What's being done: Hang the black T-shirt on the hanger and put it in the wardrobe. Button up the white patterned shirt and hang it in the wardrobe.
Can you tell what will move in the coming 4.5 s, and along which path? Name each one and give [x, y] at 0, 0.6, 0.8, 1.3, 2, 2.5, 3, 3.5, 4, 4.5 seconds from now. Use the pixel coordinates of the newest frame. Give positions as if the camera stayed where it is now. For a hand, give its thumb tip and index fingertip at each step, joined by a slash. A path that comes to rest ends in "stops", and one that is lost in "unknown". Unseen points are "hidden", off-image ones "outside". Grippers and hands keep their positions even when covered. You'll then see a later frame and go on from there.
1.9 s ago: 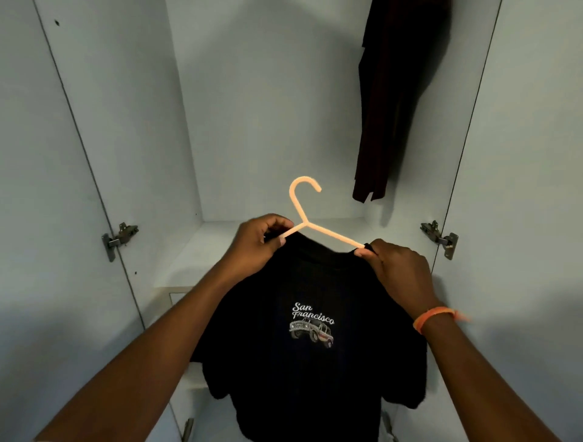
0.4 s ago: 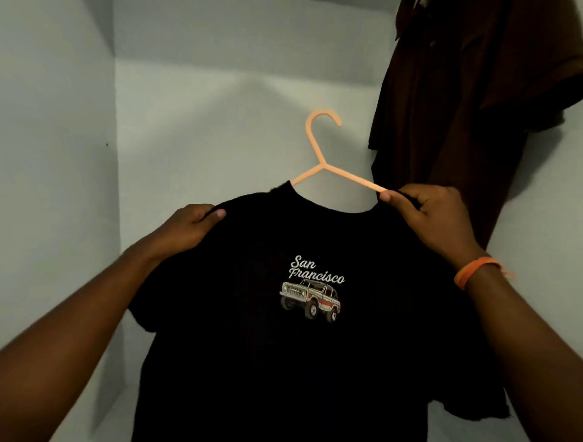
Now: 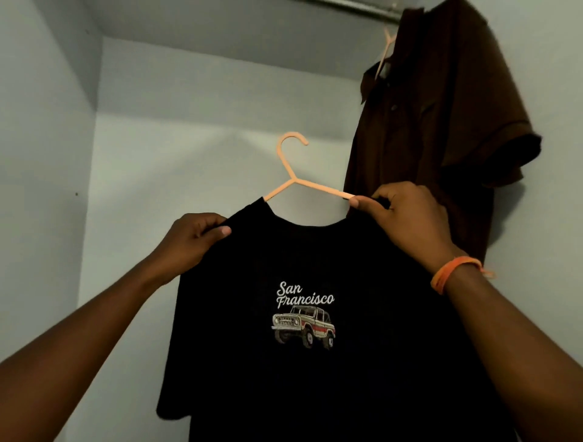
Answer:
black San Francisco T-shirt: [319, 351] [322, 236] [345, 215] [360, 187] [378, 192] [404, 180] [404, 180] hidden hidden hidden
peach plastic hanger: [295, 180] [300, 97] [313, 76] [348, 39] [366, 35] [366, 35] hidden hidden hidden hidden
left hand: [230, 228]/[236, 234] [246, 138]/[240, 139] [288, 129]/[281, 141] [365, 101]/[358, 109] [369, 141]/[361, 142] [328, 289]/[322, 278] unknown
right hand: [351, 196]/[369, 214] [373, 107]/[373, 117] [376, 80]/[374, 84] [405, 42]/[398, 36] [455, 84]/[464, 33] [414, 293]/[426, 257] unknown

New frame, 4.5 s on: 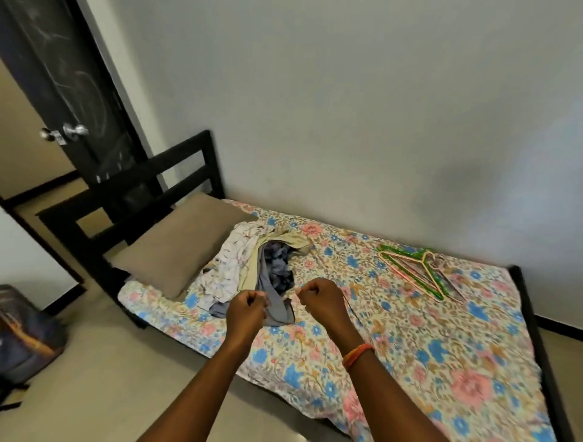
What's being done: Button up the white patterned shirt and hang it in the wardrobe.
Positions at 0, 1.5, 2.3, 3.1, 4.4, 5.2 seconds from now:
white patterned shirt: [230, 262] [240, 224] [286, 197] [280, 241] [323, 214] [319, 254]
left hand: [260, 293]/[263, 305] [268, 206]/[273, 209] [322, 175]/[321, 187] [322, 191]/[309, 198] [307, 138]/[311, 136] [279, 225]/[261, 221]
right hand: [300, 291]/[305, 303] [269, 204]/[262, 212] [342, 148]/[337, 150] [354, 174]/[340, 184] [364, 173]/[368, 170] [354, 220]/[360, 220]

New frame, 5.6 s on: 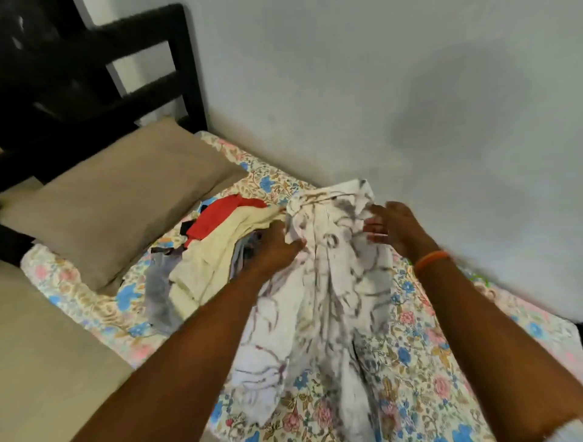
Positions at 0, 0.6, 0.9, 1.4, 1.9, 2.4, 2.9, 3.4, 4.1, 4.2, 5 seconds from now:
white patterned shirt: [319, 292] [298, 315] [295, 329] [307, 331] [311, 333] [324, 355] [321, 346] [321, 348] stops
left hand: [314, 238]/[291, 227] [298, 365]/[282, 355] [289, 362]/[281, 355] [290, 365]/[290, 363] [290, 367]/[294, 371] [321, 373]/[326, 378] [336, 377]/[338, 384] [331, 376]/[334, 380] stops
right hand: [365, 207]/[369, 207] [305, 336]/[317, 328] [302, 347]/[314, 337] [325, 351]/[328, 353] [333, 348]/[333, 351] [359, 357]/[359, 356] [337, 375]/[338, 376] [337, 380]/[336, 378] [338, 382]/[336, 377] [337, 384]/[336, 379] [369, 354]/[369, 350]

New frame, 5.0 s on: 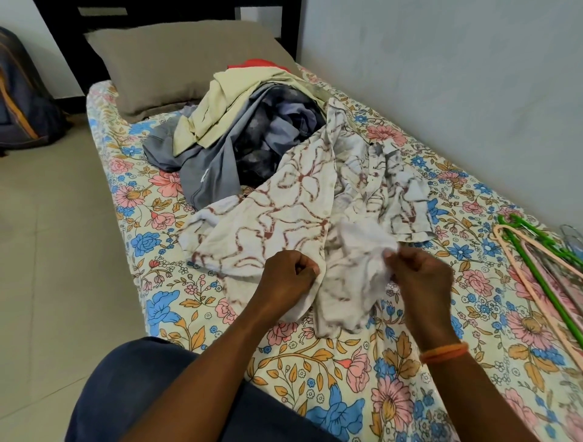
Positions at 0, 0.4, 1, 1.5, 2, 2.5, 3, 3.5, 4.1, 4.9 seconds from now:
left hand: [314, 266]/[315, 273] [313, 272]/[318, 278] [319, 272]/[321, 279] [312, 273]/[319, 278] [310, 275]/[310, 280] [313, 277]/[313, 281] [315, 278]/[316, 286] [317, 288]/[309, 278] [310, 253]/[312, 262] [318, 241]/[322, 249]
right hand: [386, 253]/[388, 249] [319, 279]/[326, 291] [323, 281]/[321, 278] [318, 284]/[320, 280] [312, 286]/[317, 280] [316, 286]/[321, 277] [321, 285]/[323, 281] [333, 260]/[347, 260] [326, 252]/[340, 253] [346, 245]/[343, 246]

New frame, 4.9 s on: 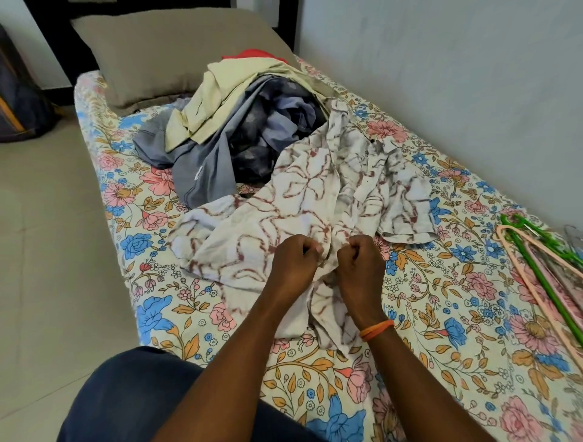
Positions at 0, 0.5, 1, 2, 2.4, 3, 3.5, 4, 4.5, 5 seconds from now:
left hand: [318, 244]/[322, 252] [319, 249]/[323, 260] [317, 251]/[311, 269] [321, 259]/[321, 261] [321, 260]/[323, 265] [327, 260]/[329, 267] [325, 259]/[325, 267] [326, 244]/[327, 236] [326, 236]/[323, 239] [331, 241]/[333, 247]
right hand: [347, 248]/[344, 249] [332, 254]/[326, 257] [332, 260]/[325, 258] [321, 266]/[326, 261] [320, 269]/[323, 264] [328, 263]/[326, 265] [328, 270]/[329, 269] [332, 243]/[339, 246] [349, 244]/[349, 244] [339, 246]/[340, 243]

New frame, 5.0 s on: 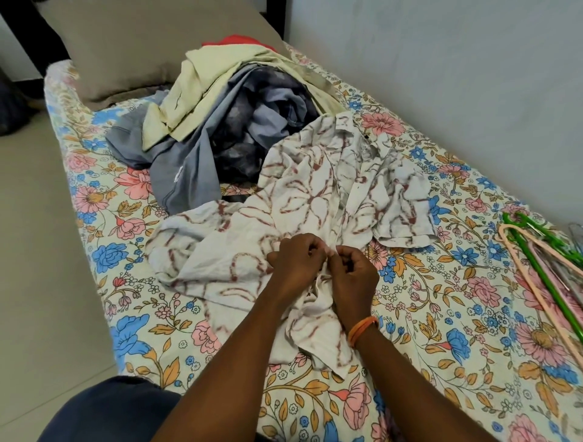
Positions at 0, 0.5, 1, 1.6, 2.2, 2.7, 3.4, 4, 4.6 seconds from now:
white patterned shirt: [302, 226] [305, 228] [306, 228] [307, 228] [306, 222] [303, 223] [305, 220] [306, 244] [304, 246]
left hand: [324, 248]/[326, 254] [324, 250]/[324, 259] [326, 250]/[327, 258] [324, 246]/[326, 255] [333, 255]/[334, 241] [323, 216]/[327, 214] [335, 235]/[335, 240] [338, 272]/[339, 277] [347, 265]/[350, 273]
right hand: [333, 253]/[334, 249] [339, 255]/[332, 254] [329, 256]/[330, 258] [331, 253]/[328, 256] [331, 221]/[348, 225] [329, 219]/[353, 219] [347, 234]/[345, 231] [352, 273]/[351, 278] [358, 271]/[359, 271]

